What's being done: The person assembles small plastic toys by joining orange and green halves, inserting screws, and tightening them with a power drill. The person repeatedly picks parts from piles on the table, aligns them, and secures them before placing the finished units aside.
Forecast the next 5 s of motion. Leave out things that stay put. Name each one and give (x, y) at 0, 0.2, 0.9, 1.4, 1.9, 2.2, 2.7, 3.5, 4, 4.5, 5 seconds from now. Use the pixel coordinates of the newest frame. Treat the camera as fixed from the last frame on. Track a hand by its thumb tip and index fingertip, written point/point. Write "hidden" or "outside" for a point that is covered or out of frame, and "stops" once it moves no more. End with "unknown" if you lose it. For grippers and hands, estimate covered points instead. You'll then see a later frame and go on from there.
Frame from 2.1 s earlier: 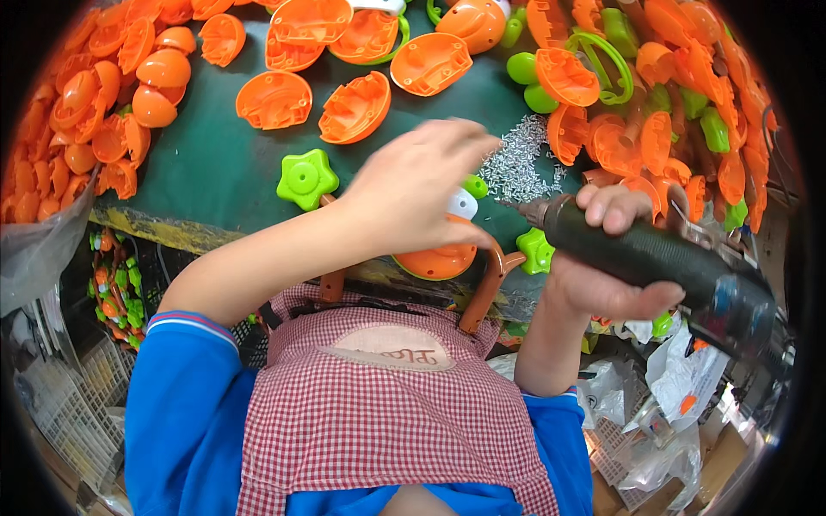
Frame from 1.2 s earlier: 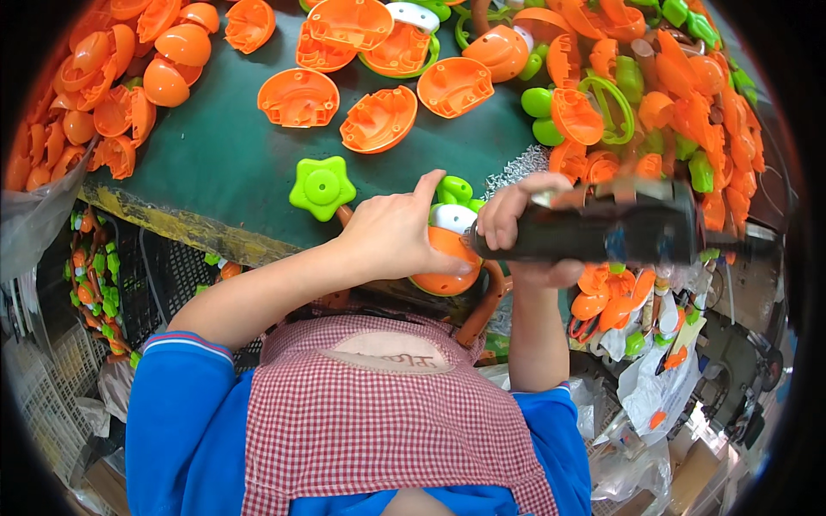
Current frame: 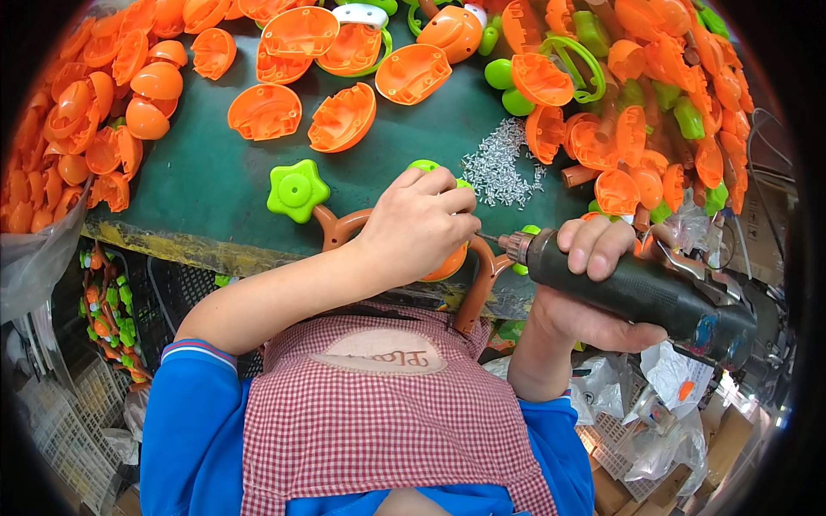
black electric screwdriver: (632, 290) (632, 292) (618, 301) (590, 267) (597, 204) (644, 234) (652, 240) (635, 230) (611, 316) (542, 326) (613, 308)
left hand: (460, 236)/(466, 226) (464, 237)/(469, 226) (428, 277)/(459, 228) (439, 278)/(462, 234) (459, 244)/(468, 203) (493, 199)/(493, 186) (502, 200)/(493, 182) (492, 196)/(491, 181) (424, 270)/(457, 230) (428, 270)/(457, 234) (419, 280)/(448, 236)
right hand: (662, 371)/(671, 216) (651, 379)/(668, 220) (618, 380)/(619, 219) (567, 330)/(552, 221) (588, 219)/(573, 148) (659, 284)/(635, 169) (676, 309)/(676, 174) (666, 290)/(656, 169) (633, 395)/(636, 226) (521, 397)/(509, 241) (632, 366)/(609, 208)

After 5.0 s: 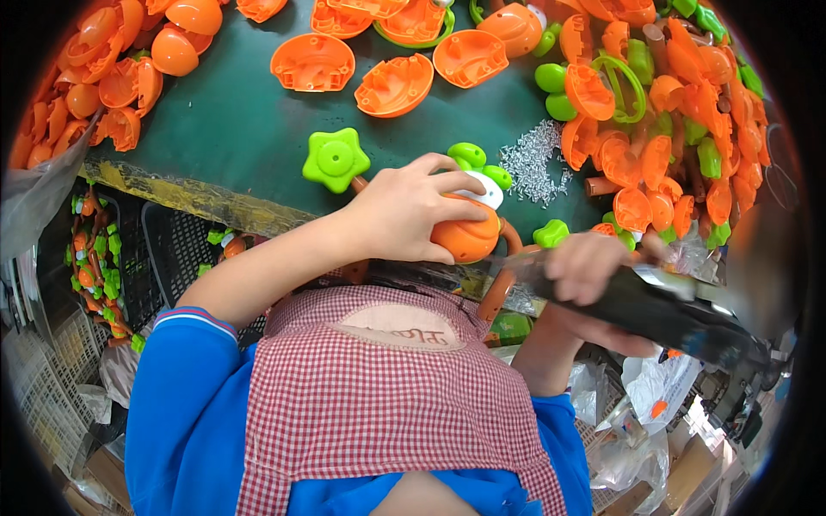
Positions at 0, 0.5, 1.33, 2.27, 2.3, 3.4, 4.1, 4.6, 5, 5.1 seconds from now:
black electric screwdriver: (639, 307) (642, 249) (674, 248) (615, 236) (607, 223) (602, 202) (614, 236) (603, 204) (640, 240) (633, 239)
left hand: (442, 255)/(479, 216) (487, 200)/(501, 182) (523, 185)/(528, 171) (468, 253)/(439, 179) (469, 252)/(441, 180) (454, 249)/(455, 172) (464, 255)/(473, 178) (461, 254)/(447, 198) (453, 241)/(478, 191) (464, 240)/(474, 160)
right hand: (646, 363)/(649, 220) (653, 275)/(649, 194) (669, 269)/(651, 178) (582, 286)/(542, 134) (566, 278)/(528, 130) (650, 282)/(594, 115) (632, 296)/(581, 123) (589, 269)/(523, 127) (676, 314)/(664, 149) (654, 318)/(637, 145)

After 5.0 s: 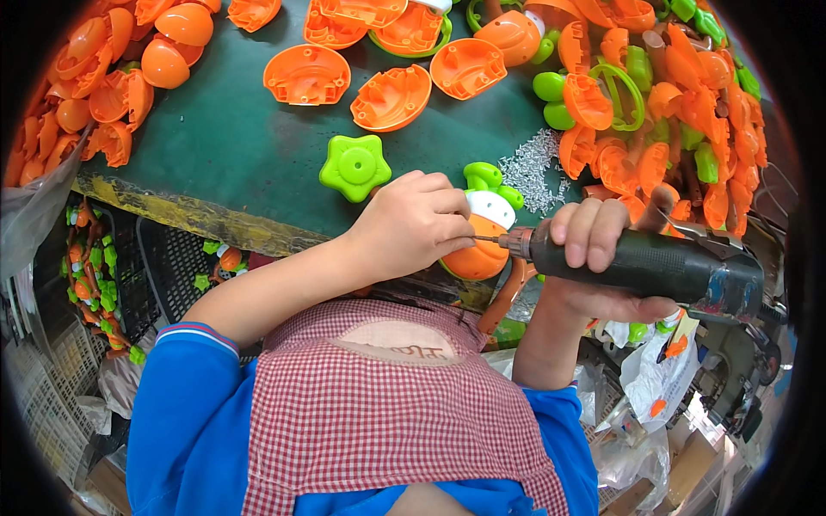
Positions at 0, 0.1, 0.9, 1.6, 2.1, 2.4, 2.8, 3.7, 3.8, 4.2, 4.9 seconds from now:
black electric screwdriver: (639, 263) (632, 264) (605, 265) (639, 268) (641, 304) (632, 278) (616, 277) (680, 283) (721, 342) (673, 328) (654, 268)
assembled orange toy with brown branches: (475, 243) (472, 241) (472, 248) (473, 249) (473, 249) (472, 249) (472, 251) (479, 244) (509, 217) (188, 172) hidden
left hand: (451, 259)/(477, 210) (462, 259)/(473, 179) (455, 278)/(460, 196) (457, 250)/(458, 235) (469, 267)/(479, 228) (461, 277)/(450, 196) (463, 282)/(449, 204) (488, 261)/(486, 177) (540, 209)/(493, 172) (126, 123)/(154, 48) (268, 20)/outside
right hand: (673, 334)/(666, 173) (651, 340)/(639, 169) (592, 345)/(543, 189) (680, 368)/(679, 164) (635, 411)/(678, 184) (641, 360)/(652, 163) (592, 364)/(604, 157) (702, 347)/(685, 169) (737, 405)/(775, 295) (694, 354)/(691, 281) (629, 253)/(651, 243)

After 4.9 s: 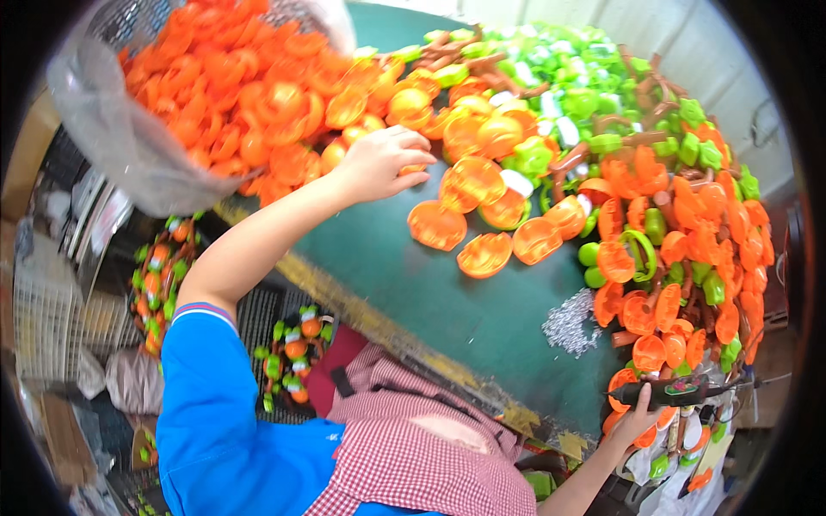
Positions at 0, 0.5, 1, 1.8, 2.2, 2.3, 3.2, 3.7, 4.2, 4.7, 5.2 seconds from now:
black electric screwdriver: (669, 392) (651, 427) (656, 407) (668, 351) stops
green ring with white face: hidden hidden (549, 21) (498, 339) (513, 348) (513, 348) (485, 335) (492, 331) (496, 347) (509, 349) (505, 360)
brown branch with green star: hidden hidden hidden (662, 146) (648, 105) (630, 124) (561, 346) (556, 348) (552, 384) (549, 380) (550, 389)
left hand: (422, 177)/(428, 162) (518, 75)/(519, 57) (516, 6)/(520, 2) (468, 383)/(504, 374) (516, 316)/(541, 300) (563, 225)/(568, 162) (439, 364)/(446, 355) (456, 367)/(461, 359) (463, 385)/(468, 375) (479, 384)/(475, 379) (479, 92)/(488, 64)
right hand: (647, 385)/(668, 375) (626, 417)/(641, 421) (631, 396)/(644, 398) (646, 137)/(674, 143) (687, 101)/(684, 102) (678, 98)/(673, 105) (541, 358)/(558, 329) (538, 355)/(554, 339) (534, 404)/(557, 377) (539, 404)/(563, 380) (488, 401)/(490, 389)

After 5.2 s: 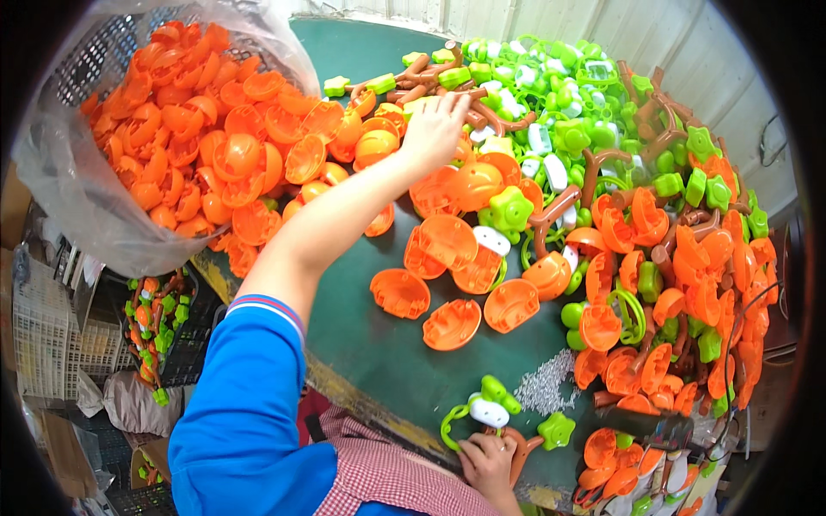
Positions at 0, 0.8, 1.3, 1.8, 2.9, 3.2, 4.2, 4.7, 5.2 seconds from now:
brown branch with green star: (523, 445) (522, 442) (516, 445) (510, 443) (517, 445) (508, 436) stops
brown branch with green star: (445, 103) (362, 345) (394, 397) (405, 387) (404, 383) (404, 383) (410, 379) (406, 408) (406, 408)
orange half shell: (379, 219) (379, 219) (379, 219) (379, 219) (379, 202) (492, 419) (519, 441) (520, 453) (486, 477)
left hand: (454, 127)/(463, 95) (416, 356)/(448, 341) (422, 399)/(430, 389) (413, 394)/(436, 390) (392, 223)/(381, 215) (445, 416)/(459, 418) (423, 405)/(425, 402) (512, 386)/(522, 349) (493, 413)/(478, 401)
right hand: (460, 454)/(461, 444) (457, 447)/(460, 439) (454, 454)/(458, 447) (445, 459)/(447, 452) (465, 445)/(466, 438) (508, 432)/(520, 401) (534, 440)/(541, 426) (534, 453)/(543, 440) (496, 473)/(498, 455)

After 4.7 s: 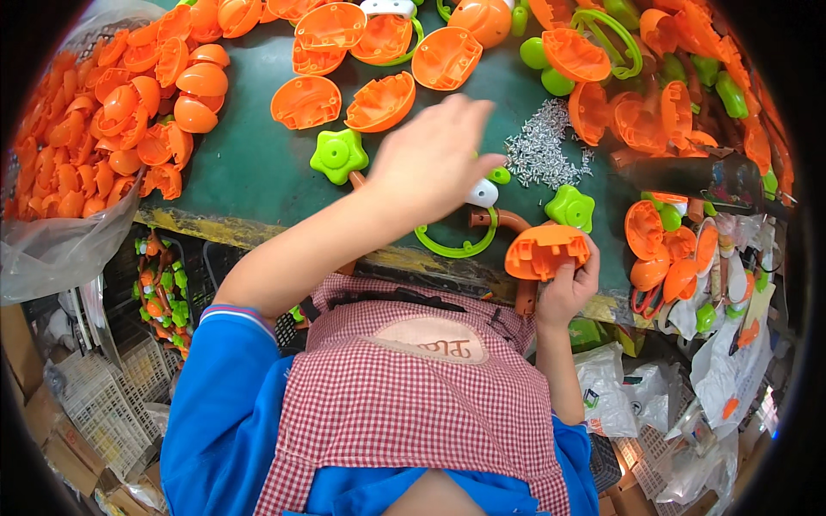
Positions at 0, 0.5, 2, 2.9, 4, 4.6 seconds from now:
green ring with white face: (461, 213) (470, 218) (473, 240) (457, 230) (460, 216) (470, 212)
brown branch with green star: (528, 231) (528, 231) (537, 269) (546, 248) stops
orange half shell: (546, 252) (510, 294) (467, 257) (453, 246) (437, 241) hidden
orange half shell: (643, 228) (643, 228) (643, 228) (647, 218) (480, 256) (464, 246)
left hand: (495, 157)/(485, 104) (487, 202)/(468, 195) (491, 228)/(475, 216) (465, 210)/(458, 210) (479, 198)/(464, 207) (463, 259)/(455, 194)
right hand: (566, 250)/(572, 230) (525, 287)/(518, 260) (522, 265)/(528, 248) (603, 216)/(619, 200) (483, 284)/(498, 233) (469, 281)/(487, 230)

